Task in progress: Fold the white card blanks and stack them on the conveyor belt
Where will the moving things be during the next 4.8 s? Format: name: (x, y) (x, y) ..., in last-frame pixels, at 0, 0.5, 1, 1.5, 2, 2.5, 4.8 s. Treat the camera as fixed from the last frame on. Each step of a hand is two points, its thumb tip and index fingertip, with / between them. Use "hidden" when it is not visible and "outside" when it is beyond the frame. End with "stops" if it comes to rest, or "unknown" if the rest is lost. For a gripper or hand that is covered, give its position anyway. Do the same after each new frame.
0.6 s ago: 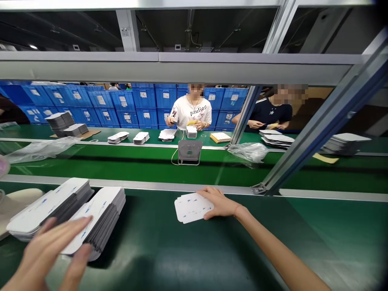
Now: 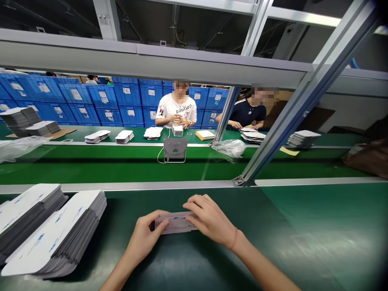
thin bunch of white card blanks: (176, 223) (179, 231) (179, 231) (180, 251) (180, 258) (176, 260) (176, 248)
left hand: (168, 219)/(170, 214) (172, 231)/(172, 223) (174, 233)/(177, 233) (180, 241)/(179, 244) (168, 232)/(172, 238) (164, 230)/(168, 241) unknown
right hand: (189, 216)/(185, 209) (193, 229)/(187, 217) (191, 227)/(188, 223) (184, 231)/(184, 235) (181, 231)/(182, 235) (174, 255)/(179, 240) (176, 249)/(176, 240)

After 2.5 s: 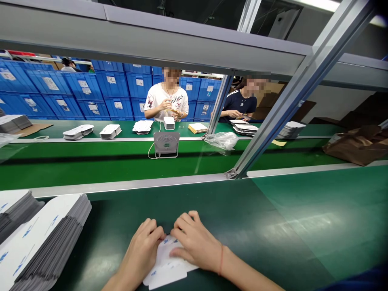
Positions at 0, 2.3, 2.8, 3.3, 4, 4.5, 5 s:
thin bunch of white card blanks: (170, 260) (170, 247) (171, 248) (173, 248) (176, 257) (171, 263) (164, 242)
right hand: (168, 256)/(173, 239) (170, 248)/(169, 239) (175, 276)/(172, 234) (179, 275)/(174, 232) (178, 241)/(191, 259) (181, 252)/(183, 271) (165, 265)/(170, 255)

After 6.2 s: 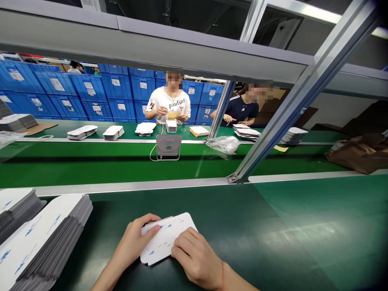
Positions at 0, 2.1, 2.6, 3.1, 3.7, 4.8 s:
left hand: (158, 224)/(162, 224) (165, 247)/(160, 240) (161, 259)/(160, 246) (155, 264)/(158, 249) (154, 265)/(159, 248) (150, 255)/(150, 254)

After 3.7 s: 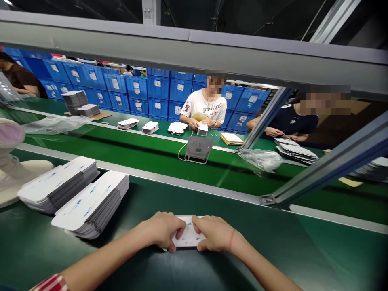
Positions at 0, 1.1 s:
left hand: (171, 255)/(177, 241) (169, 244)/(169, 243)
right hand: (201, 252)/(197, 235) (196, 245)/(197, 251)

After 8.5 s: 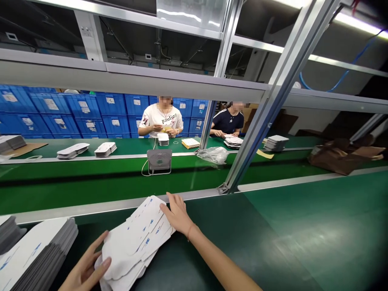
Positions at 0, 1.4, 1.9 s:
thick pile of white card blanks: (137, 241) (156, 240) (157, 238)
left hand: (110, 250)/(110, 232) (127, 242)/(136, 227) (133, 236)/(139, 224)
right hand: (162, 204)/(163, 194) (176, 240)/(175, 217) (179, 226)/(178, 216)

